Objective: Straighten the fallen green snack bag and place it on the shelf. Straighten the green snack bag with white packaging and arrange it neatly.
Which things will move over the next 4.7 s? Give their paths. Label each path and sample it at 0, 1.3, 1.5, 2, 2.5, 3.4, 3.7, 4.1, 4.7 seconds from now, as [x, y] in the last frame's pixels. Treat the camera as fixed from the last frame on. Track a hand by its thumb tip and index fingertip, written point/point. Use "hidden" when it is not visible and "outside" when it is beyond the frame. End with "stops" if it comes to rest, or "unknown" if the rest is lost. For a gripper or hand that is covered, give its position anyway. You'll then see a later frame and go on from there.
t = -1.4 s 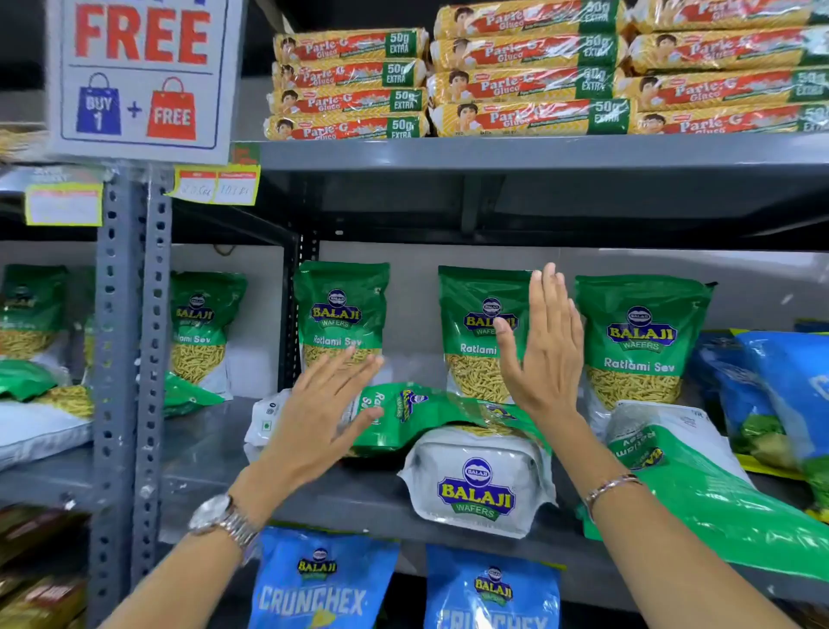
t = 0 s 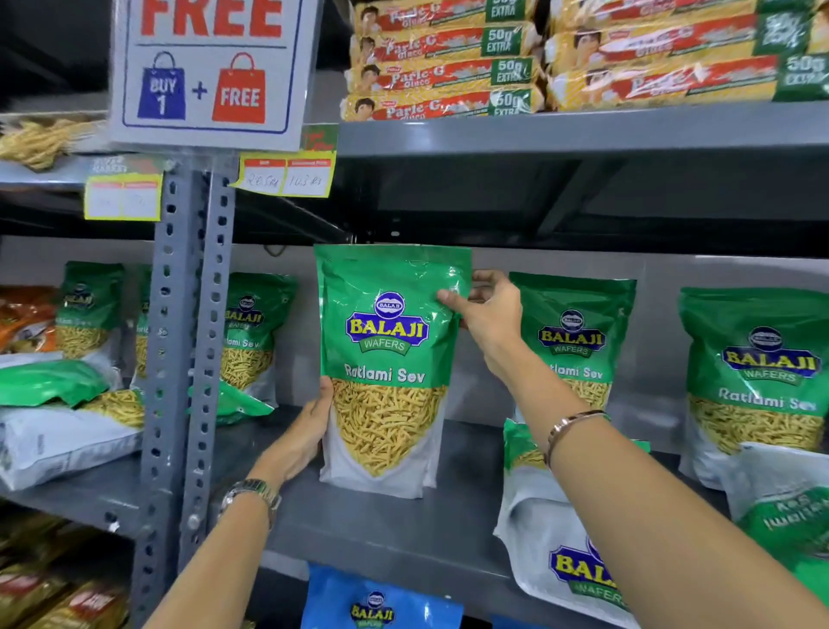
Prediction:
green and white Ratlami Sev bag: [386, 370] [372, 375] stops
green and white Ratlami Sev bag: [551, 512] [551, 512] [551, 512] [578, 514] [566, 404] [567, 391] [570, 393] [570, 392] [580, 390]
left hand: [331, 374]/[356, 390] [330, 414]/[338, 411] [332, 410]/[326, 402] [552, 446]/[559, 478] [554, 448]/[521, 404] [499, 355]/[497, 352] [508, 280]/[516, 289] [512, 280]/[500, 288] [554, 416]/[542, 400]
right hand: [434, 291]/[466, 278] [385, 407]/[402, 368] [393, 398]/[425, 356] [559, 458]/[565, 470] [567, 416]/[631, 337] [654, 366]/[653, 367] [657, 358]/[651, 354] [656, 358]/[653, 357] [614, 438]/[610, 409]

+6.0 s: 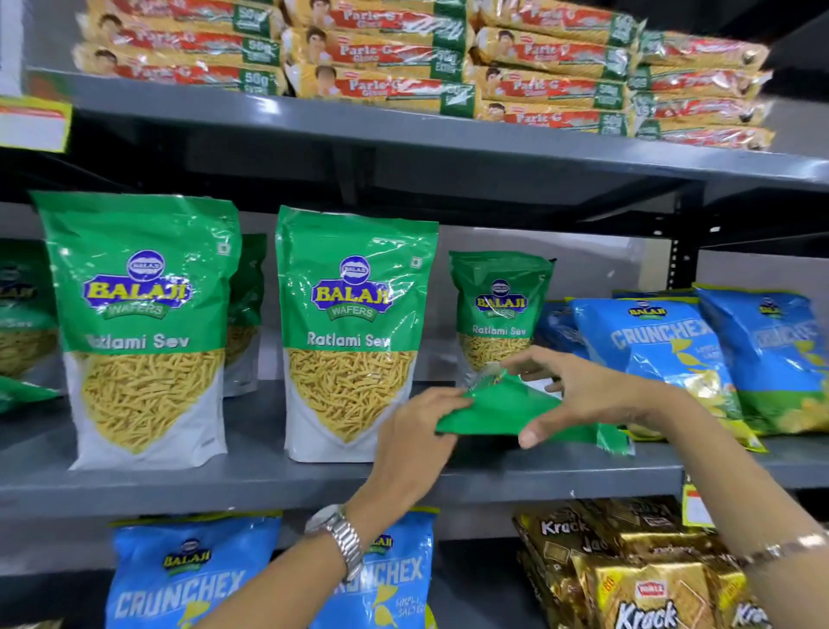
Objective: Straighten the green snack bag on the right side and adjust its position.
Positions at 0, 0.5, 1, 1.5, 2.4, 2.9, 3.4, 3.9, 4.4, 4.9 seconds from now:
green and white Ratlami Sev bag: [531, 405] [528, 340] [516, 337] [515, 340] [517, 339] [534, 341] [538, 341] [553, 342] stops
left hand: [448, 430]/[471, 396] [532, 362]/[467, 284] [504, 382]/[473, 342] [507, 401]/[471, 347] [516, 387]/[478, 350] [532, 401]/[485, 355] [521, 422]/[474, 363] [539, 422]/[494, 364] [385, 382]/[325, 342] [349, 422]/[317, 378]
right hand: [519, 445]/[495, 373] [544, 274]/[550, 250] [570, 234]/[585, 223] [580, 278]/[583, 271] [531, 351]/[534, 342] [558, 358]/[553, 350] [558, 391]/[554, 374] [578, 394]/[569, 374] [442, 348]/[475, 319] [371, 405]/[404, 371]

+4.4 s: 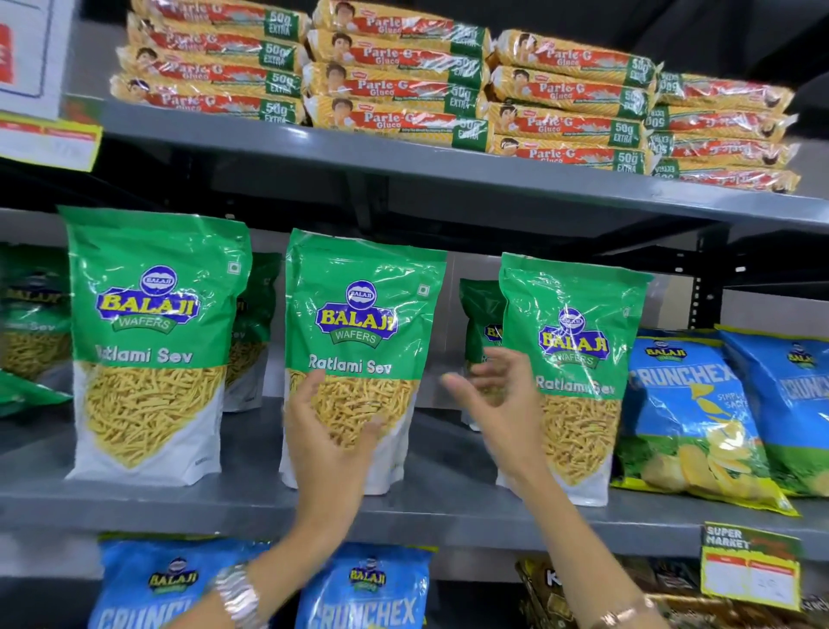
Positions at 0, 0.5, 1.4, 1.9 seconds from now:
green and white Ratlami Sev bag: [152, 348] [152, 348] [152, 348] [173, 349]
green and white Ratlami Sev bag: [356, 359] [367, 363] [393, 368] [393, 368]
left hand: [383, 412]/[325, 367] [345, 450]/[317, 401] [114, 391]/[33, 364] [142, 437]/[110, 387]
right hand: [443, 381]/[479, 352] [368, 434]/[405, 400] [196, 423]/[254, 374] [168, 429]/[222, 397]

